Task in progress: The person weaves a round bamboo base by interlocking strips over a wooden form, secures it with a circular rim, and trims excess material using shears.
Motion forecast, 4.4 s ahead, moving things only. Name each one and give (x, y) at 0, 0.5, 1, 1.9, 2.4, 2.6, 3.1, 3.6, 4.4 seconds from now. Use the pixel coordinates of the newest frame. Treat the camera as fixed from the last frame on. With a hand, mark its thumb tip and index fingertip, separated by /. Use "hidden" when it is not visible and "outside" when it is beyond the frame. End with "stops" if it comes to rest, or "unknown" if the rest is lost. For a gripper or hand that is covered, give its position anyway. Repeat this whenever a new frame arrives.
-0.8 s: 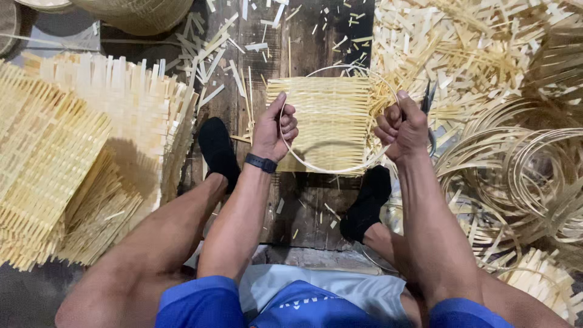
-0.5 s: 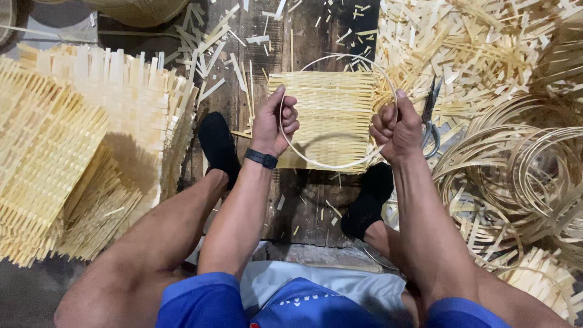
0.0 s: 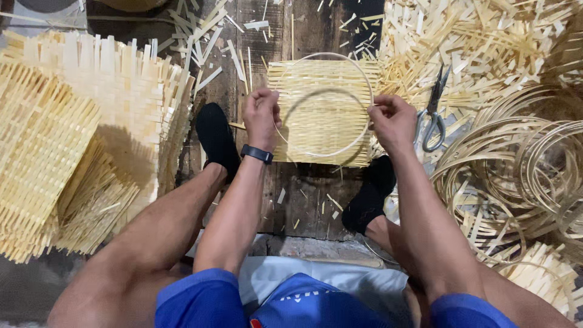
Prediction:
thin bamboo hoop: (323, 105) (321, 115) (325, 116) (323, 116) (324, 115) (319, 113) (319, 110) (318, 115) (313, 118)
small woven bamboo mat: (322, 112) (322, 112) (322, 112) (324, 107) (324, 108) (319, 109) (319, 107) (318, 113) (312, 117)
left hand: (272, 93)/(274, 97) (279, 112)/(275, 108) (284, 114)/(276, 109) (328, 79)/(327, 67) (327, 72)/(327, 71) (329, 69)/(325, 72) (329, 61)/(319, 72) (329, 65)/(319, 71) (285, 88)/(280, 96)
right hand: (370, 107)/(374, 102) (363, 111)/(366, 108) (366, 113)/(371, 112) (297, 157)/(298, 126) (320, 119)/(323, 99) (337, 75)/(337, 67) (341, 75)/(341, 69) (341, 60)/(337, 76) (298, 68)/(309, 87)

